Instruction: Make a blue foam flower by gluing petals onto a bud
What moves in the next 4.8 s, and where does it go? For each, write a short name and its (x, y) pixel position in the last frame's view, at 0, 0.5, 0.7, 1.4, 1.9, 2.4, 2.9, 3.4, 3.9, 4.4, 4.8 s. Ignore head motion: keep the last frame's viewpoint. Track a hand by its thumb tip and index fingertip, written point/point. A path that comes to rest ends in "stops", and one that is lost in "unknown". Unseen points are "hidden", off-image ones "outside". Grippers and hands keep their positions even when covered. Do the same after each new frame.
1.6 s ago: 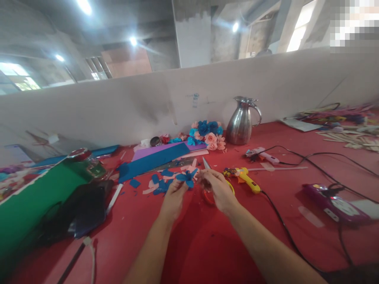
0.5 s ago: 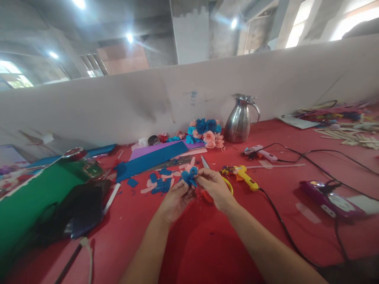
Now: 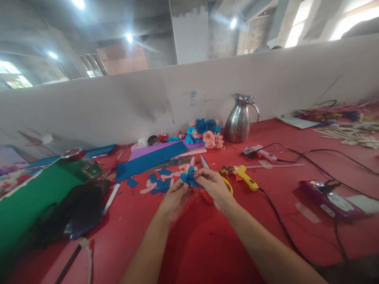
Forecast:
blue foam flower: (189, 177) (188, 177) (188, 178) (191, 177) (190, 177) (195, 185) (194, 184) (191, 177) (186, 170) (181, 175) (179, 177)
left hand: (189, 183)/(190, 181) (190, 181)/(190, 179) (189, 182)/(189, 180) (191, 182)/(191, 183) (189, 182)/(188, 183) (196, 189)/(194, 188) (194, 190)/(192, 189) (192, 183)/(191, 184) (189, 179)/(186, 177) (188, 180)/(186, 181) (186, 180)/(185, 180)
right hand: (193, 176)/(196, 181) (193, 181)/(194, 183) (192, 180)/(195, 182) (196, 176)/(195, 181) (192, 179)/(194, 183) (193, 175)/(195, 182) (193, 174)/(194, 178) (205, 168)/(202, 170) (194, 179)/(194, 180) (192, 186)/(188, 187) (186, 187)/(185, 190)

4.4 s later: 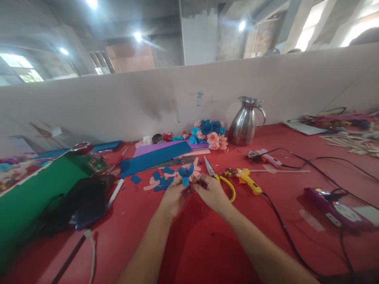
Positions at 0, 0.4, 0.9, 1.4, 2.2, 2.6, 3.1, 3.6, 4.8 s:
left hand: (193, 179)/(190, 180) (191, 179)/(189, 179) (191, 180)/(191, 176) (193, 180)/(191, 175) (194, 180)/(194, 180) (198, 183)/(196, 181) (197, 183)/(195, 182) (194, 181)/(195, 182) (190, 180)/(193, 190)
right hand: (195, 185)/(192, 186) (190, 186)/(189, 189) (189, 187)/(193, 191) (191, 183)/(195, 189) (198, 179)/(198, 189) (196, 182)/(194, 181) (199, 181)/(190, 180) (212, 171)/(206, 174) (194, 180)/(192, 191)

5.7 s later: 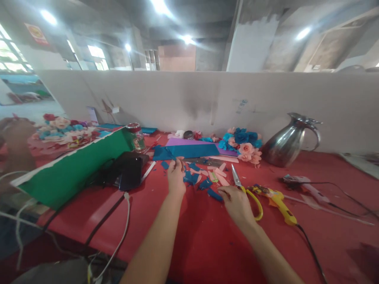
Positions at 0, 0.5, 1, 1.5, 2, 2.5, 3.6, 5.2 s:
blue foam flower: (167, 155) (197, 160) (221, 173) (169, 151) (164, 152) (158, 153) (211, 178) (160, 150)
blue foam petal: (216, 195) (229, 192) (231, 187) (217, 190) (215, 190) (237, 176) (222, 189) (158, 158)
left hand: (180, 157)/(183, 158) (205, 164)/(209, 169) (227, 188)/(222, 194) (185, 157)/(179, 159) (175, 154)/(176, 159) (166, 154)/(171, 157) (223, 181)/(220, 178) (173, 161)/(174, 160)
right hand: (223, 191)/(216, 190) (221, 186)/(215, 184) (220, 184)/(213, 180) (221, 186)/(217, 187) (218, 192)/(215, 193) (237, 176)/(235, 176) (219, 189)/(218, 185) (204, 190)/(203, 187)

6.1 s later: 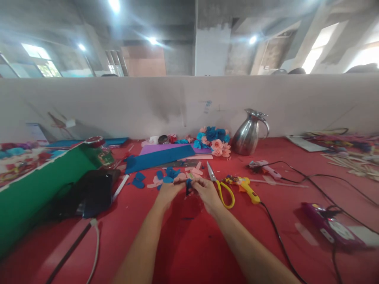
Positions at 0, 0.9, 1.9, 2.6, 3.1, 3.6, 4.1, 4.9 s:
blue foam flower: (172, 174) (174, 173) (187, 180) (189, 180) (191, 181) (191, 181) (175, 174) (184, 170)
yellow hot glue gun: (246, 187) (246, 187) (260, 180) (222, 206) (218, 207) (221, 206) (246, 179) (245, 182)
blue foam petal: (189, 185) (194, 188) (196, 202) (195, 204) (195, 202) (196, 203) (191, 189) (198, 178)
left hand: (190, 182)/(189, 181) (196, 185)/(193, 185) (197, 198)/(192, 197) (195, 199)/(191, 197) (195, 202)/(192, 199) (195, 203)/(190, 198) (192, 188)/(189, 188) (193, 181)/(189, 178)
right hand: (190, 181)/(190, 185) (199, 176)/(197, 177) (250, 187)/(250, 184) (218, 214)/(220, 220) (214, 214)/(216, 218) (217, 214)/(218, 219) (239, 175)/(241, 185) (201, 176)/(200, 182)

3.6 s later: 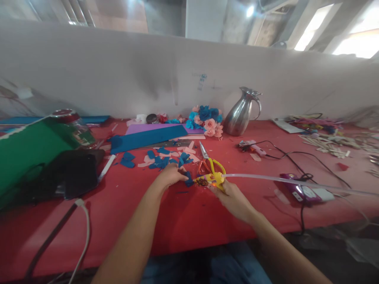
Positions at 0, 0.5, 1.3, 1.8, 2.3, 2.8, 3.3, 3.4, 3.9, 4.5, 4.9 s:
blue foam flower: (184, 159) (167, 152) (177, 147) (178, 144) (184, 145) (186, 150) (188, 150) (189, 150) (190, 150) (190, 149) (187, 147)
yellow hot glue gun: (213, 180) (236, 156) (235, 159) stops
blue foam petal: (189, 179) (184, 166) (191, 155) (204, 145) (199, 148) (198, 149) (199, 147) (199, 148) (200, 147) (196, 148) hidden
left hand: (188, 179)/(183, 175) (185, 165)/(182, 165) (186, 158)/(182, 155) (187, 151)/(185, 154) (190, 155)/(190, 158) (191, 159)/(191, 158) (192, 159)/(192, 158) (191, 158)/(192, 156) (190, 160)/(187, 165) (191, 160)/(190, 161) (193, 158)/(192, 160)
right hand: (210, 186)/(211, 191) (230, 152)/(231, 161) (195, 153)/(193, 159) (206, 144)/(205, 147) (202, 147)/(201, 150) (201, 148)/(200, 151) (201, 148)/(200, 151) (201, 148)/(200, 152) (200, 149)/(200, 152) (198, 150)/(195, 153) (200, 152)/(195, 150)

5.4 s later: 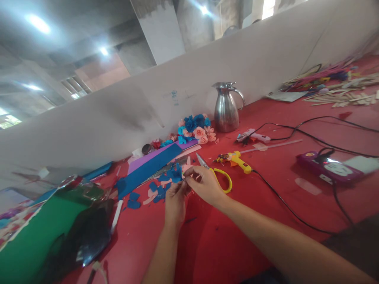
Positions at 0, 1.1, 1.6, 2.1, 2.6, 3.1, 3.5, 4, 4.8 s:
blue foam flower: (175, 173) (180, 175) (167, 172) (176, 172) (180, 173) stops
left hand: (188, 181)/(189, 183) (189, 184)/(191, 182) (181, 181)/(181, 182) (188, 183)/(189, 184) (190, 183)/(190, 186) (190, 184)/(190, 186) (191, 184)/(191, 187) (190, 184)/(191, 183) (187, 184)/(190, 182)

